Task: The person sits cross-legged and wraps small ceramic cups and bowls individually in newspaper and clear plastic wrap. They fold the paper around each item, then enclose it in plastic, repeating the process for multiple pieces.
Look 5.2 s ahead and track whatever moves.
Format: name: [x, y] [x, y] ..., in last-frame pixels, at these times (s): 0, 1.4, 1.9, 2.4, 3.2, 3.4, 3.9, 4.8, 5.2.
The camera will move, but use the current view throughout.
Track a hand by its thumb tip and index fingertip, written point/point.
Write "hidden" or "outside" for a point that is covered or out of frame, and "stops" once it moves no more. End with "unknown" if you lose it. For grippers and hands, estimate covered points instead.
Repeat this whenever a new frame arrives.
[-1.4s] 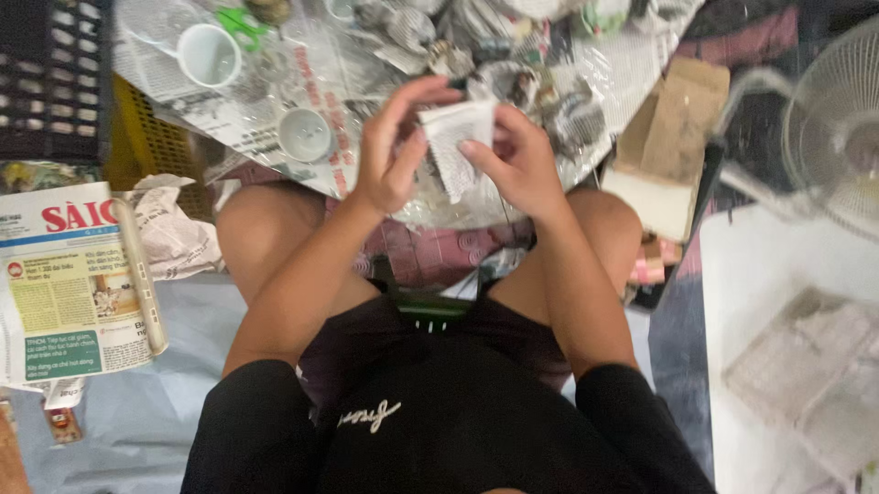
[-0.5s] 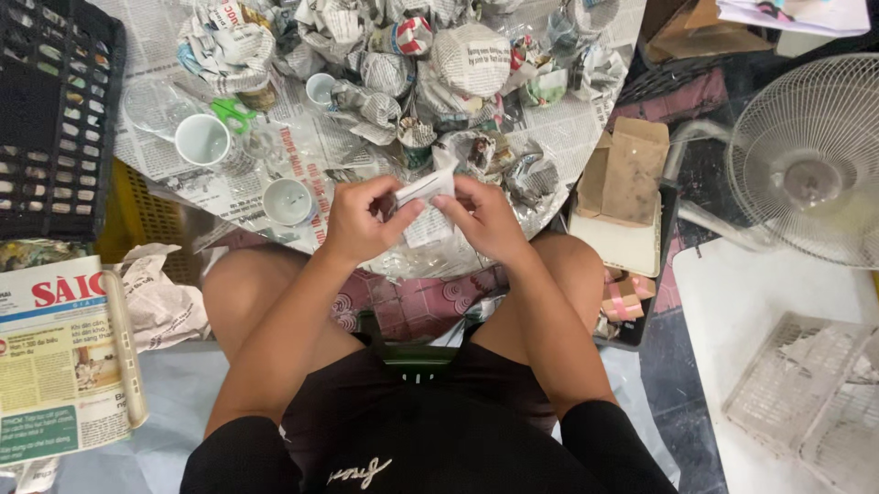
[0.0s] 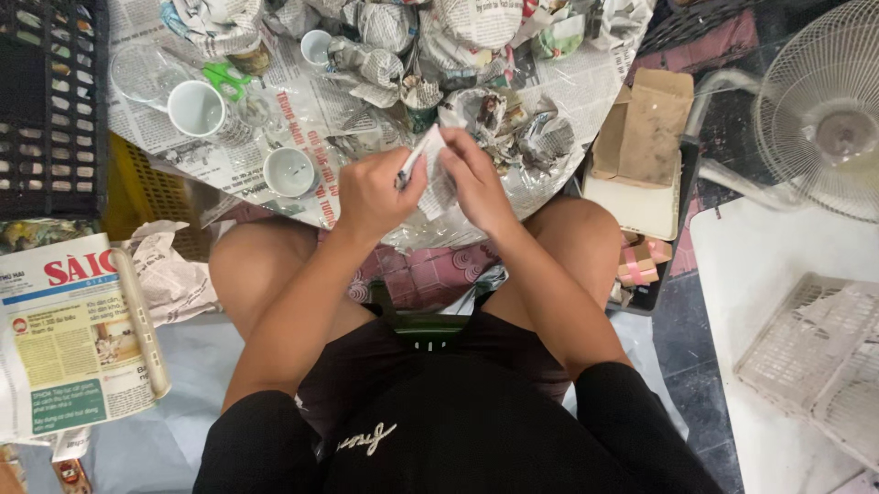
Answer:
small folded newspaper piece: [429, 170] [439, 171] [438, 170] [414, 168] outside outside hidden hidden hidden
left hand: [424, 158]/[411, 167] [447, 197]/[426, 224] [442, 202]/[421, 203] [421, 190]/[409, 188] outside outside outside [359, 153]/[362, 127] [385, 185]/[371, 135]
right hand: [443, 149]/[431, 135] [462, 133]/[455, 139] [459, 135]/[451, 144] [441, 133]/[433, 140] [328, 378]/[291, 320] [291, 402]/[253, 348] [295, 362]/[267, 332] [435, 188]/[425, 160] [408, 222]/[394, 196]

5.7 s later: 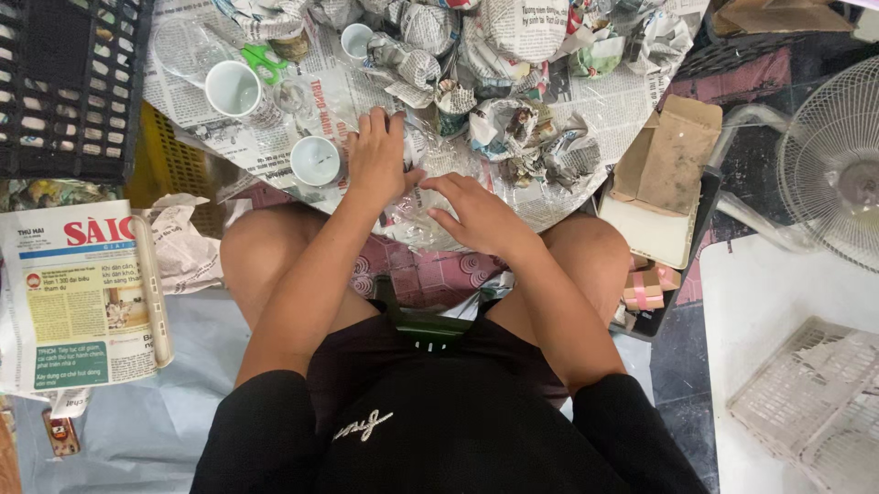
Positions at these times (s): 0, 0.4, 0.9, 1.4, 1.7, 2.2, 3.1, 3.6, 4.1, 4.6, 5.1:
newspaper wrapping sheet with blue headline: [413, 140] [411, 140] [384, 125] [427, 149] [430, 152] [419, 148] [396, 113] [432, 133] [349, 111] [363, 153] [427, 153]
left hand: [418, 176]/[397, 115] [418, 170]/[397, 101] [335, 104]/[383, 94] [404, 115]/[441, 120] [401, 109]/[441, 127] [404, 126]/[429, 107] [346, 96]/[402, 90] [392, 98]/[417, 87] [266, 81]/[293, 73] [300, 102]/[350, 91] [373, 117]/[386, 97]
right hand: [431, 215]/[424, 186] [429, 210]/[423, 181] [452, 172]/[454, 135] [404, 197]/[424, 162] [412, 192]/[447, 178] [435, 187]/[449, 130] [451, 184]/[453, 159] [443, 177]/[450, 174] [409, 202]/[414, 185] [429, 192]/[422, 173] [500, 144]/[482, 121]

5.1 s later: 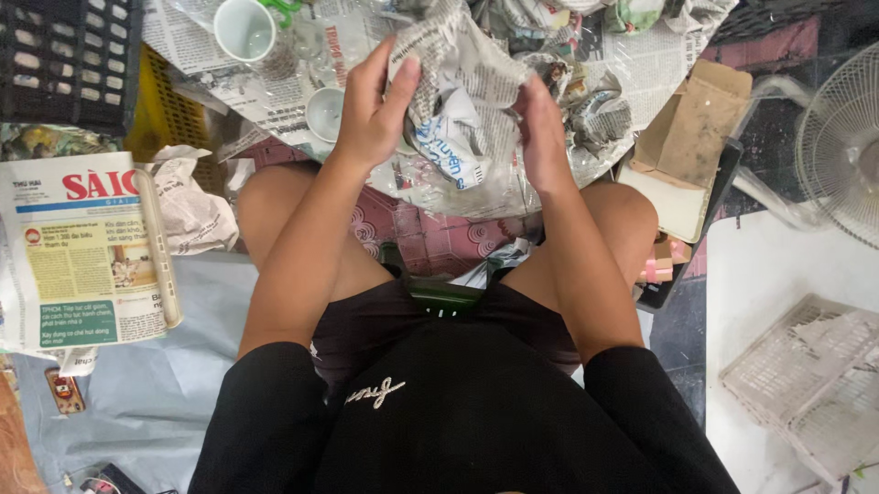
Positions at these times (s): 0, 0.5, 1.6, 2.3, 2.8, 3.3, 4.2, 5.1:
newspaper wrapping sheet with blue headline: [460, 110] [498, 122] [490, 120] [446, 144] [456, 136] [476, 129] [484, 145] [463, 158]
left hand: [412, 65]/[423, 44] [519, 169]/[501, 73] [442, 94]/[437, 81] [383, 97]/[383, 85] [367, 16]/[370, 2] [446, 116]/[444, 64] [407, 109]/[431, 114] [460, 109]/[457, 100]
right hand: [534, 104]/[515, 78] [533, 104]/[533, 107] [504, 114]/[576, 35] [505, 127]/[525, 65] [525, 121]/[522, 130] [548, 104]/[566, 69] [535, 111]/[532, 82] [502, 126]/[513, 119]

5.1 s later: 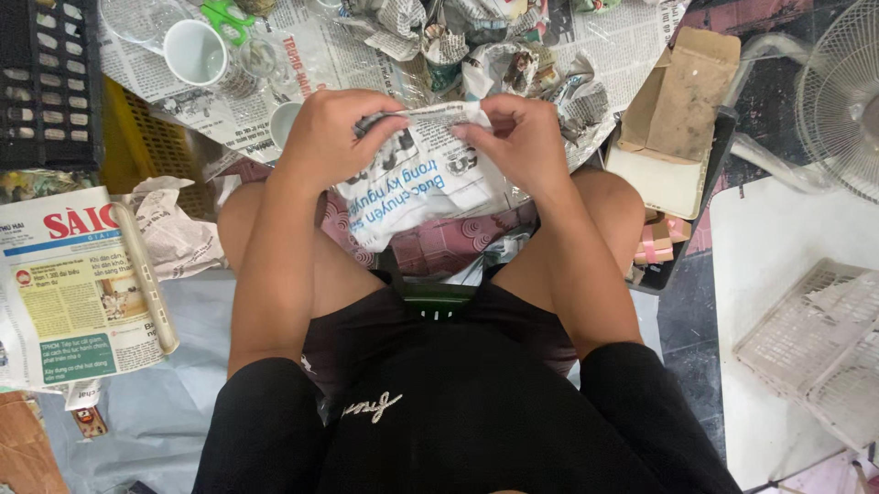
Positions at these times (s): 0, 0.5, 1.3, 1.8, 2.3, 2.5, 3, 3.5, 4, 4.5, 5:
newspaper wrapping sheet with blue headline: [419, 167] [429, 162] [437, 168] [440, 152] [426, 132] [434, 127] [438, 112] [452, 119] [460, 142] [454, 141] [434, 129]
left hand: [404, 120]/[401, 111] [406, 121]/[400, 117] [437, 130]/[427, 123] [408, 118]/[389, 123] [408, 116]/[393, 117] [405, 97]/[394, 90] [406, 79]/[400, 76] [415, 108]/[414, 86] [400, 101]/[404, 91] [370, 115]/[394, 120] [429, 131]/[423, 114]
right hand: [459, 130]/[470, 121] [472, 100]/[467, 104] [462, 118]/[463, 109] [494, 88]/[495, 81] [467, 140]/[470, 123] [482, 93]/[500, 63] [464, 111]/[464, 93] [485, 97]/[486, 83] [496, 108]/[494, 90] [524, 107]/[494, 104] [447, 131]/[458, 131]

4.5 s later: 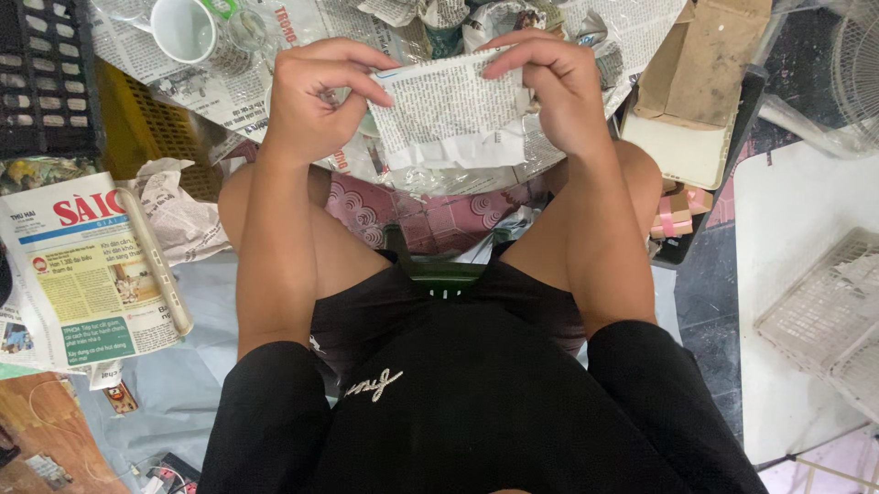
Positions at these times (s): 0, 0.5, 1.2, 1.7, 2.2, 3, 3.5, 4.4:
newspaper wrapping sheet with blue headline: [450, 117] [428, 103] [435, 130] [438, 51] [420, 31] [417, 34] [395, 25] [420, 72]
left hand: [360, 92]/[385, 96] [423, 107]/[416, 87] [401, 119]/[383, 117] [411, 91]/[413, 66] [398, 71]/[397, 51] [393, 76]/[394, 54] [372, 72]/[373, 49] [393, 90]/[385, 96]
right hand: [526, 75]/[492, 74] [443, 106]/[454, 105] [484, 65]/[485, 69] [598, 109]/[598, 130] [614, 125]/[621, 144] [380, 292]/[367, 288] [453, 226]/[492, 225] [443, 76]/[443, 65]

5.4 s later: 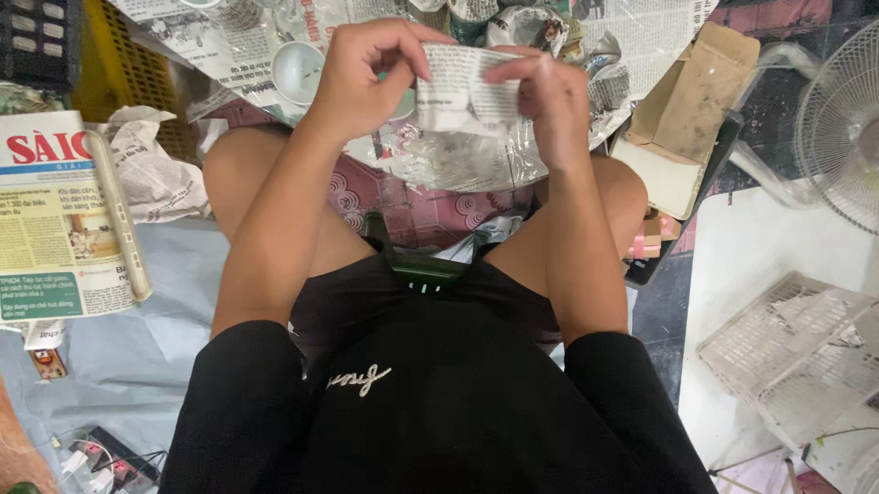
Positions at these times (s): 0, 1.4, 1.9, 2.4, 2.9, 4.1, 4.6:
newspaper wrapping sheet with blue headline: [470, 89] [499, 86] [472, 105] [471, 116] [466, 124] [486, 82] [461, 96]
left hand: [416, 56]/[419, 71] [444, 61]/[421, 81] [456, 78]/[451, 73] [463, 96]/[441, 99] [433, 95]/[388, 101] [462, 93]/[470, 73] [426, 101]/[445, 91]
right hand: [516, 76]/[496, 79] [528, 63]/[532, 52] [492, 82]/[496, 74] [503, 69]/[496, 67] [508, 83]/[502, 76] [507, 95]/[507, 70] [474, 97]/[489, 60]

